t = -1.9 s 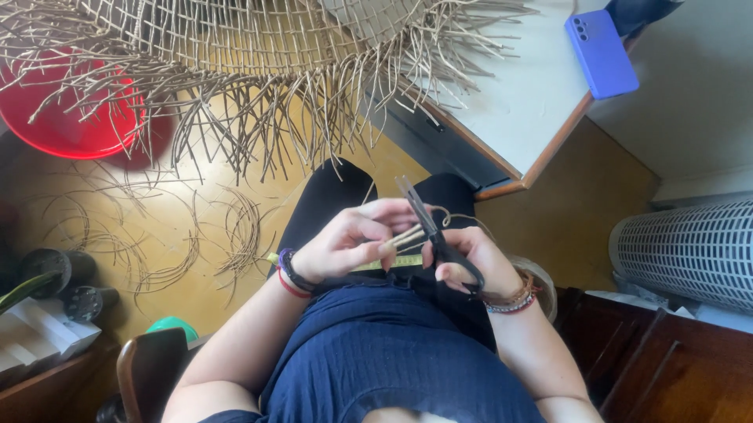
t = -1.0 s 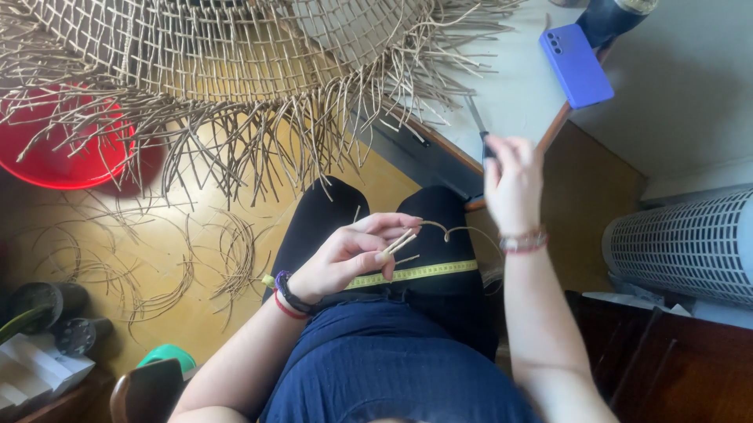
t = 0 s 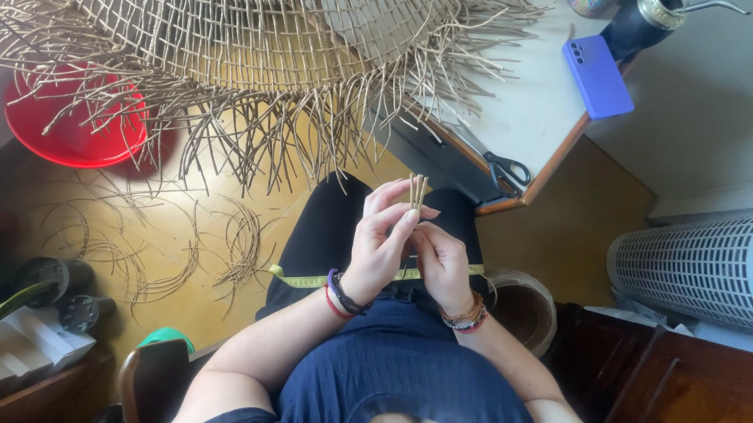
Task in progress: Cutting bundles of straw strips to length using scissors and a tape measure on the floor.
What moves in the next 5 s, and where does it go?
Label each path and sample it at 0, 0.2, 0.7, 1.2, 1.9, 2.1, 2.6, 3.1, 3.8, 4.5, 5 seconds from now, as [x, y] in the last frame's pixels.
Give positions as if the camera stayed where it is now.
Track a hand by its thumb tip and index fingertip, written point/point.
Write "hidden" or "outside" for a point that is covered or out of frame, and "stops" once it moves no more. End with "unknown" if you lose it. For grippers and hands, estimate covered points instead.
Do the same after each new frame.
black-handled scissors: [491, 160] [491, 160] [491, 160] [491, 160] [513, 165] [477, 249] [432, 242] [465, 222] [504, 137] stops
bundle of cut straw strips: [415, 202] [406, 200] [304, 194] [347, 272] [356, 237] [356, 237] [362, 250] [405, 246] [404, 233] [405, 209] [376, 190]
long curved straw strip: [416, 235] [415, 236] [403, 248] [505, 239] [480, 182] [483, 175] [495, 189] [459, 192] [437, 265] [409, 250] [407, 254]
left hand: [414, 211]/[435, 212] [407, 201]/[420, 208] [201, 142]/[226, 142] [417, 264]/[416, 216] [392, 221]/[401, 228] [386, 219]/[399, 225] [398, 238]/[404, 250] [404, 247]/[409, 263] [405, 241]/[411, 258] [403, 201]/[419, 200] [354, 159]/[371, 160]
right hand: [417, 229]/[400, 241] [410, 218]/[388, 203] [420, 251]/[418, 272] [414, 246]/[420, 256] [510, 192]/[517, 169] [481, 299]/[467, 268] [417, 270]/[417, 252] [453, 250]/[449, 230] [450, 198]/[437, 215] [409, 226]/[397, 223] [403, 221]/[396, 244]

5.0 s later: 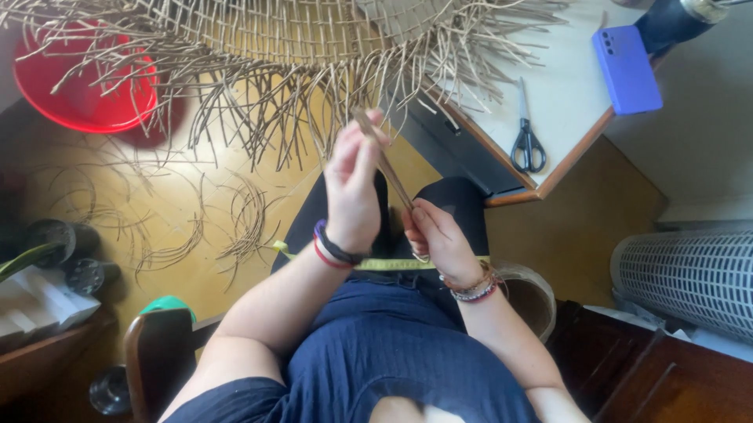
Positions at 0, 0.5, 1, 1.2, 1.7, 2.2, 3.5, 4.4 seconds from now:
black-handled scissors: [526, 128] [526, 128] [526, 128] [527, 125] [545, 139] [458, 232] [533, 129] [530, 127]
bundle of cut straw strips: [391, 174] [352, 213] [359, 247] [383, 235] [378, 209] [384, 226] [413, 236] [411, 197]
long curved straw strip: [418, 241] [406, 241] [448, 222] [496, 210] [490, 188] [505, 193] [482, 208] [472, 244]
left hand: [372, 140]/[390, 142] [268, 123]/[250, 109] [438, 235]/[430, 220] [432, 219]/[431, 225] [406, 202]/[411, 202] [406, 219]/[413, 217] [417, 243]/[419, 259] [414, 189]/[428, 191]
right hand: [416, 208]/[406, 230] [415, 240]/[415, 257] [434, 221]/[437, 224] [515, 153]/[515, 142] [531, 164]/[548, 144] [447, 269]/[433, 241] [533, 153]/[542, 143] [416, 213]/[408, 221]

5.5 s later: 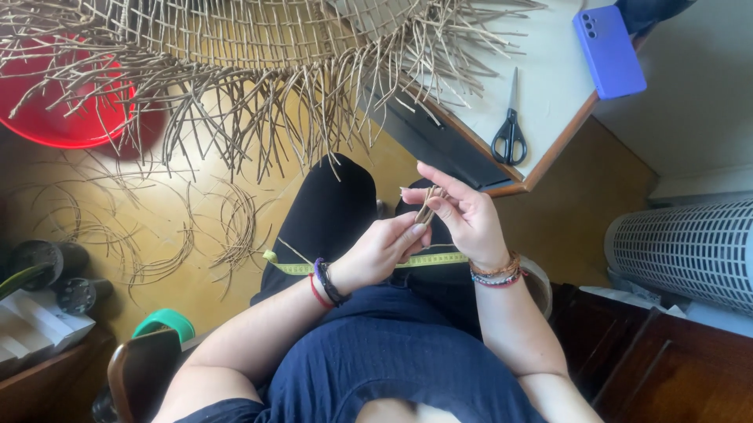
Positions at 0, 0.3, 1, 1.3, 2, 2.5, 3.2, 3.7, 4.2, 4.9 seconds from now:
black-handled scissors: [512, 119] [512, 119] [512, 119] [512, 119] [516, 118] [519, 158] [432, 229] [440, 233] [519, 125] [517, 123]
bundle of cut straw strips: [421, 217] [390, 186] [301, 189] [348, 228] [358, 230] [341, 216] [348, 240] [364, 246] [373, 235] [390, 211]
long curved straw strip: [441, 246] [467, 245] [389, 228] [415, 218] [476, 193] [459, 176] [467, 211] [458, 213] [469, 216] [413, 222]
left hand: [422, 221]/[422, 246] [388, 177]/[404, 193] [214, 147]/[196, 133] [390, 254]/[415, 203] [407, 209]/[399, 222] [379, 192]/[376, 212] [392, 224]/[383, 242] [400, 233]/[389, 260] [408, 225]/[405, 247] [399, 176]/[419, 186]
right hand: [427, 198]/[416, 168] [405, 204]/[377, 196] [399, 228]/[405, 249] [413, 232]/[411, 235] [508, 150]/[525, 129] [500, 178]/[515, 166] [425, 262]/[420, 243] [434, 263]/[426, 257] [518, 148]/[530, 136] [409, 219]/[401, 227]

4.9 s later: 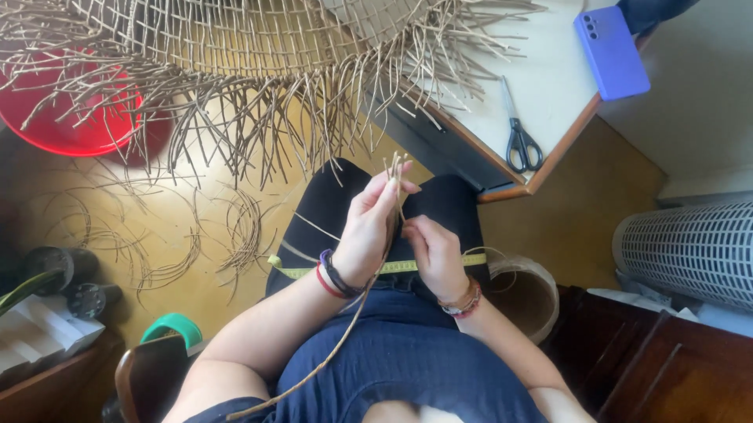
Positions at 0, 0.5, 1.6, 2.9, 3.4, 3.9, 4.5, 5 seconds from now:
black-handled scissors: [516, 127] [516, 127] [516, 127] [469, 246] [436, 235] [427, 237] [520, 131] [518, 126]
bundle of cut straw strips: [388, 217] [398, 221] [326, 256] [364, 235] [360, 249] [373, 245] [393, 241] [374, 209]
long curved straw strip: [412, 228] [475, 246] hidden [493, 184] [492, 189] [480, 206] [478, 214] [468, 185]
left hand: [397, 182]/[417, 192] [407, 185]/[422, 202] [401, 265]/[400, 213] [403, 208]/[404, 224] [405, 231]/[403, 253] [404, 233]/[408, 260] [417, 238]/[414, 260] [391, 187]/[418, 175]
right hand: [408, 225]/[401, 232] [400, 208]/[394, 199] [388, 261]/[410, 268] [464, 285]/[457, 258] [423, 271]/[424, 245] [432, 262]/[407, 248] [516, 154]/[526, 142] [414, 211]/[414, 209]

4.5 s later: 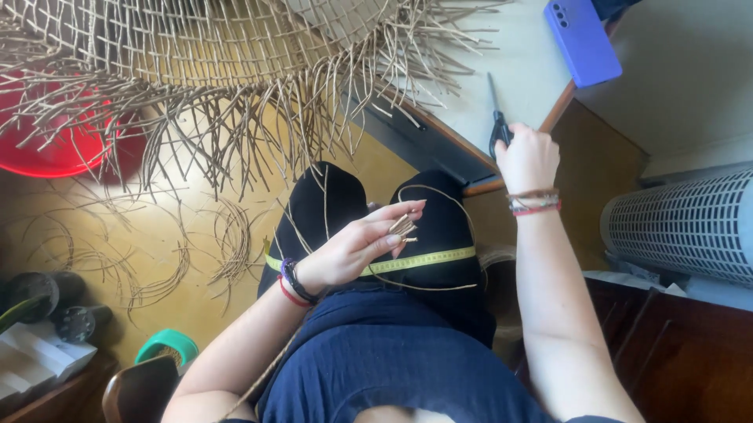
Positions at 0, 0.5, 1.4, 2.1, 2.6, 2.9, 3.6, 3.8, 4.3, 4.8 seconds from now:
bundle of cut straw strips: [376, 241] [354, 211] [375, 212] [359, 218] [359, 215] [355, 213] [367, 208] [370, 213] [334, 186] [298, 178]
long curved straw strip: [459, 208] [449, 179] [447, 179] [421, 162] [388, 231] [388, 213] [385, 218] [386, 217] [367, 224] [368, 227]
left hand: [399, 236]/[399, 259] [370, 186]/[396, 173] [388, 190]/[399, 199] [367, 186]/[381, 198] [364, 182]/[379, 193] [356, 182]/[376, 188] [360, 173]/[383, 179] [359, 174]/[382, 180] [283, 121]/[305, 126] [201, 106]/[223, 102]
right hand: [497, 143]/[507, 131] [399, 208]/[398, 206] [454, 197]/[459, 197] [441, 211]/[429, 216] [409, 243]/[393, 223] [400, 221]/[393, 228] [383, 215]/[382, 226] [385, 218]/[384, 229] [362, 221]/[371, 246] [374, 222]/[388, 244]

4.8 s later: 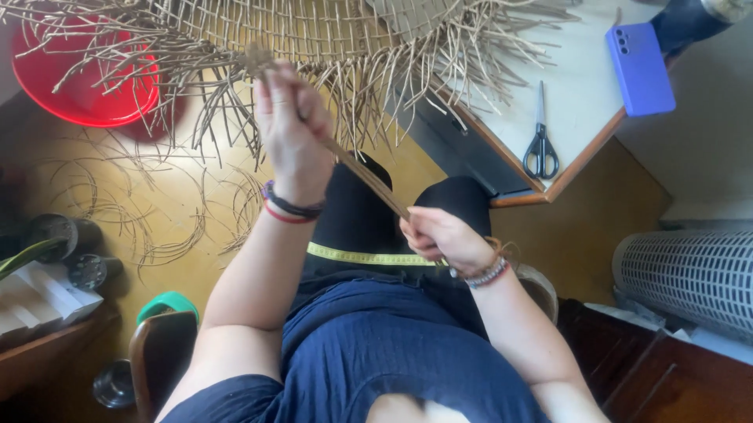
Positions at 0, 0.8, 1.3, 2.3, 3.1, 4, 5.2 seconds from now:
black-handled scissors: [541, 132] [541, 132] [534, 140] [451, 224] [496, 194] [538, 130] [538, 130]
bundle of cut straw strips: [347, 160] [356, 251] [383, 219] [374, 231] [392, 222] [364, 210] [222, 198]
long curved straw strip: [406, 217] [461, 193] [490, 180] [487, 198] [465, 181] [424, 198] [455, 226]
left hand: [275, 74]/[296, 74] [431, 242]/[424, 215] [422, 202]/[419, 217] [418, 217]/[412, 247] [421, 219]/[415, 241] [394, 211]/[384, 226] [190, 221]/[196, 209]
right hand: [408, 215]/[418, 239] [423, 228]/[429, 238] [518, 176]/[541, 151] [437, 260]/[430, 233] [471, 206]/[475, 189] [427, 203]/[404, 190] [389, 200]/[368, 207]

